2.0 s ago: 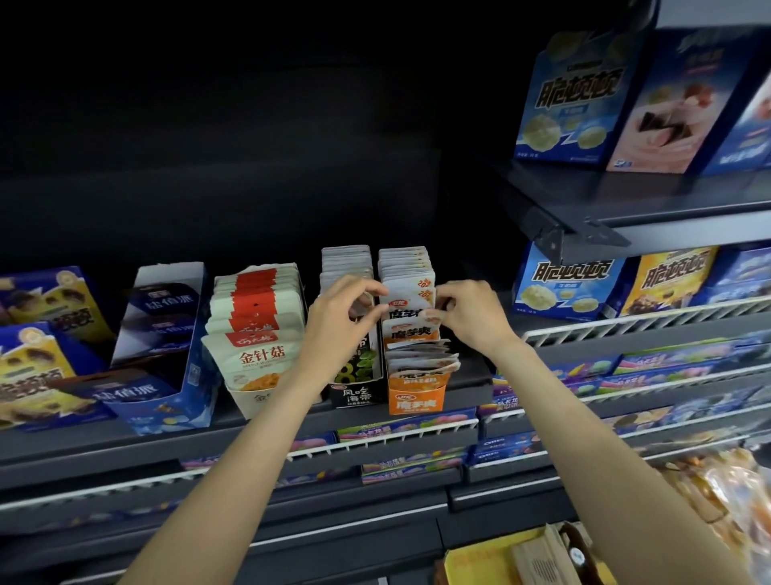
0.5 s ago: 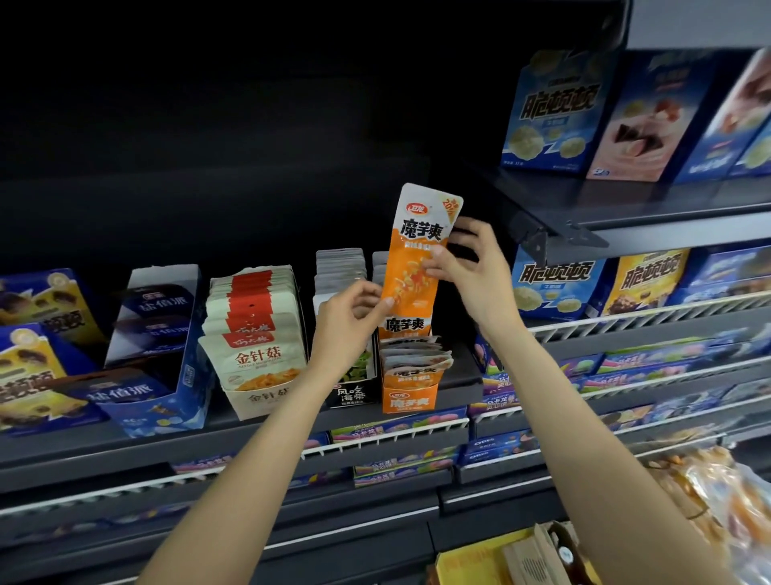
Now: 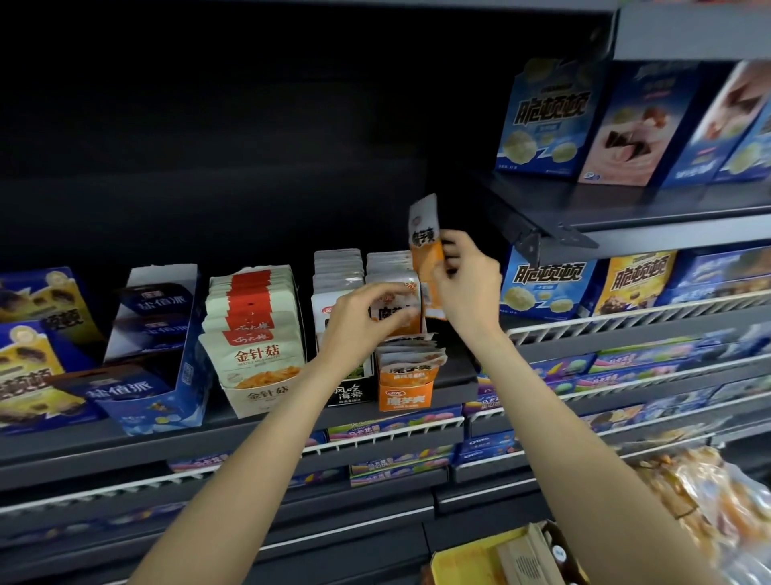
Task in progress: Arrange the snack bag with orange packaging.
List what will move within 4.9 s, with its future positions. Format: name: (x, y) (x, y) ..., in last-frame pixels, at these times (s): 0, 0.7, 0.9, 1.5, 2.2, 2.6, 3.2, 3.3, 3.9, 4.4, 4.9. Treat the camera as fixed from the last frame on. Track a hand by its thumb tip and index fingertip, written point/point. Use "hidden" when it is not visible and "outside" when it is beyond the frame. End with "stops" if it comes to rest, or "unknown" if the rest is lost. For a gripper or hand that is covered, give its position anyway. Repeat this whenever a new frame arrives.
orange and white snack packet: (428, 253) (419, 266) (416, 267) (438, 260) (432, 265) (408, 289) (399, 302) (400, 301) hidden hidden hidden
orange and white snack packet: (404, 327) (404, 327) (404, 327) (404, 327) (404, 327) (404, 327) (404, 327) (404, 327) (399, 301) (422, 268) (411, 239)
left hand: (414, 310)/(411, 288) (401, 305)/(404, 292) (396, 305)/(402, 296) (404, 299)/(397, 285) (392, 302)/(396, 295) (374, 305)/(382, 281) (380, 309)/(388, 285) (376, 307)/(390, 282) (368, 292)/(373, 268) (381, 294)/(368, 256) (368, 279)/(370, 277)
right hand: (438, 255)/(441, 230) (439, 275)/(443, 255) (435, 278)/(440, 260) (440, 253)/(446, 236) (442, 248)/(447, 247) (420, 276)/(421, 266) (411, 303)/(425, 296) (434, 300)/(438, 294) (412, 291)/(419, 304) (448, 251)/(440, 256) (469, 226)/(475, 221)

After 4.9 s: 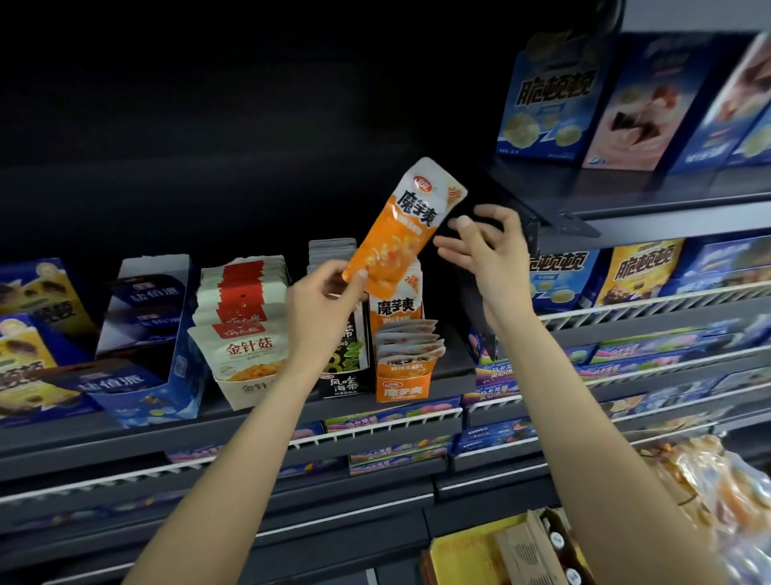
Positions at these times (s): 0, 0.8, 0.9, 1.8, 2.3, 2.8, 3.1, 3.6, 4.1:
orange and white snack packet: (405, 228) (381, 258) (382, 259) (408, 261) (395, 297) (399, 304) (399, 304) hidden hidden
orange and white snack packet: hidden hidden hidden hidden hidden hidden (403, 325) (406, 308) (410, 271)
left hand: (362, 270)/(364, 268) (349, 318)/(356, 303) (348, 317)/(354, 302) (364, 299)/(363, 275) (373, 329)/(384, 321) (374, 320)/(386, 312) (375, 320)/(388, 311) (380, 288)/(385, 292) (395, 308)/(383, 276)
right hand: (465, 215)/(472, 209) (440, 246)/(450, 230) (442, 246)/(452, 235) (438, 206)/(435, 209) (384, 278)/(386, 278) (424, 282)/(414, 270) (433, 323)/(417, 315) (424, 304)/(415, 301) (434, 238)/(432, 246)

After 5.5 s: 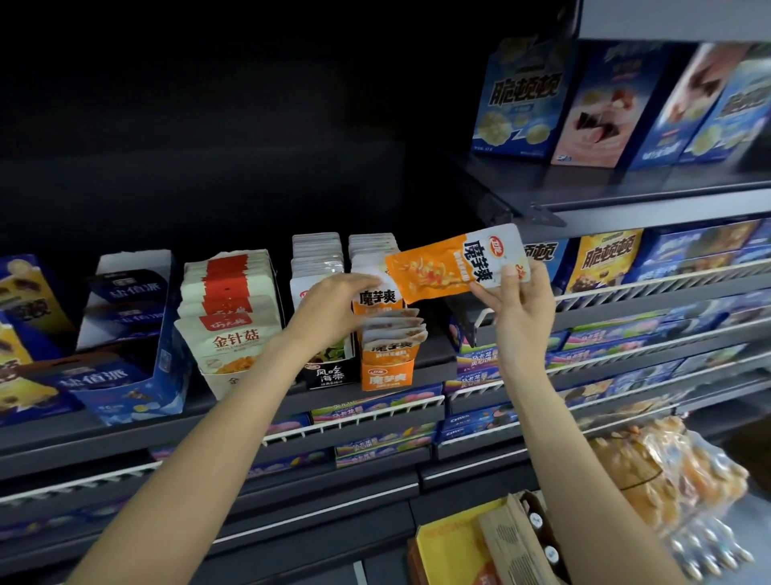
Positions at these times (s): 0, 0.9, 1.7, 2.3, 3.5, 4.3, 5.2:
orange and white snack packet: (455, 264) (448, 268) (431, 251) (434, 279) outside outside outside
left hand: (367, 312)/(379, 275) (363, 296)/(358, 278) (350, 260)/(355, 250) (339, 274)/(338, 275) outside unknown
right hand: (510, 264)/(503, 260) (504, 269)/(499, 263) (492, 253)/(483, 249) (486, 298)/(479, 287) outside outside outside

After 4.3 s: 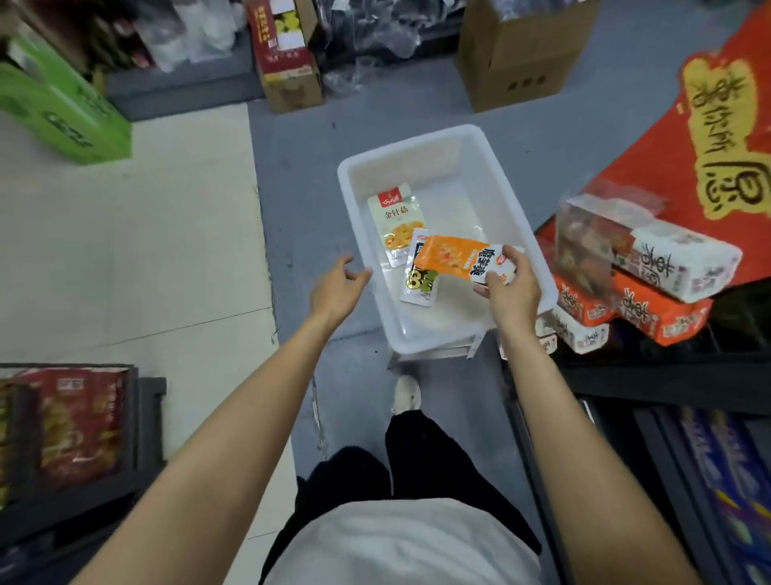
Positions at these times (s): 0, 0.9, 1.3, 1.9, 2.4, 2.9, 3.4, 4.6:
orange and white snack packet: (461, 259) (441, 235) (441, 235) hidden hidden hidden hidden hidden
left hand: (370, 266)/(352, 256) (406, 248)/(407, 240) (493, 426)/(491, 421) outside outside unknown
right hand: (492, 275)/(503, 247) (476, 266)/(480, 258) (526, 530)/(533, 521) outside outside unknown

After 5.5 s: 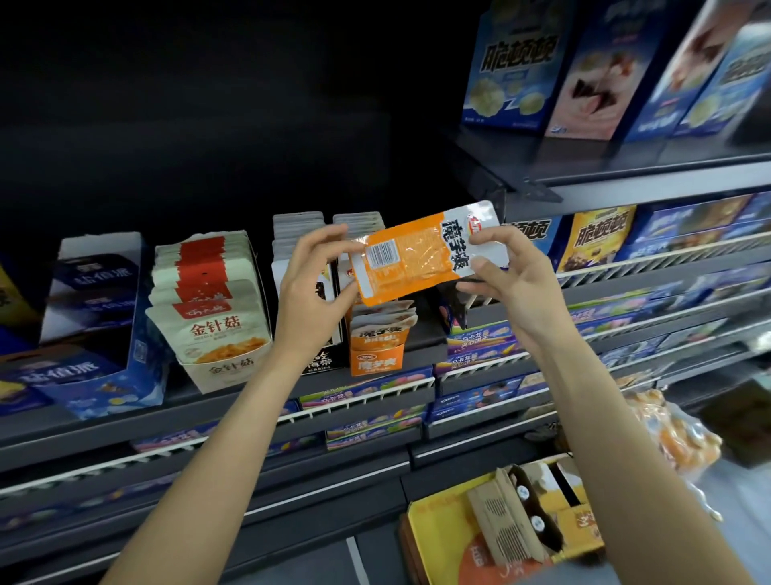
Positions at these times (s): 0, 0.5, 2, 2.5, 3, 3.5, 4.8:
orange and white snack packet: (426, 253) (400, 225) (366, 269) hidden hidden hidden hidden
orange and white snack packet: hidden hidden (373, 297) (386, 242) (385, 198) (368, 240) (377, 278)
left hand: (362, 275)/(362, 242) (333, 243)/(333, 232) (348, 287)/(353, 287) (366, 278)/(362, 262) (321, 232)/(324, 225) (295, 271)/(304, 248) (370, 340)/(373, 310)
right hand: (471, 258)/(468, 241) (458, 247)/(451, 218) (394, 258)/(389, 245) (413, 210)/(415, 211) (451, 180)/(441, 177) (428, 242)/(427, 216) (387, 238)/(382, 233)

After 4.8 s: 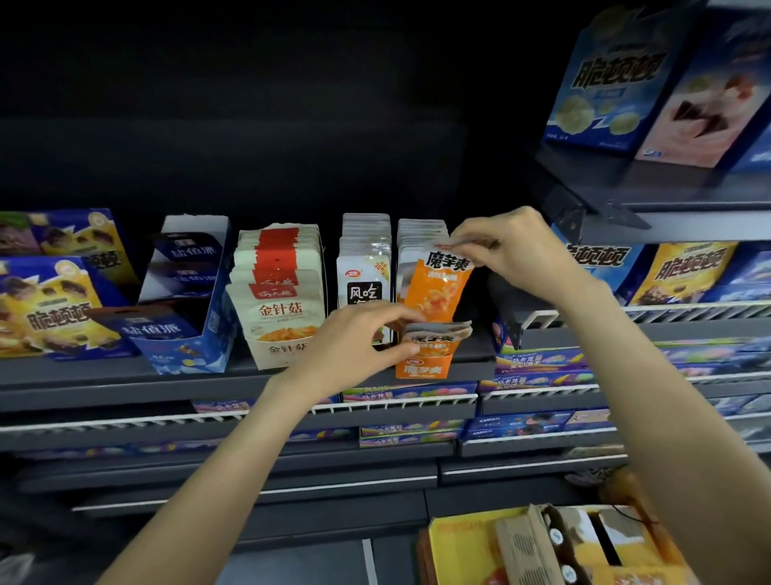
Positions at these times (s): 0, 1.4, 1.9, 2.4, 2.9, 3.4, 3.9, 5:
orange and white snack packet: hidden (440, 307) (483, 221) (488, 230) (476, 294) (494, 239) (451, 281) (435, 297)
left hand: (421, 344)/(428, 315) (417, 298)/(426, 297) (425, 285)/(425, 272) (427, 284)/(428, 263) (409, 276)/(410, 276) (418, 251)/(421, 241) (421, 338)/(430, 321) (422, 304)/(436, 297)
right hand: (451, 246)/(447, 241) (467, 303)/(456, 301) (533, 205)/(530, 208) (546, 214)/(545, 212) (548, 275)/(537, 289) (568, 231)/(571, 231) (496, 245)/(489, 244) (463, 338)/(455, 295)

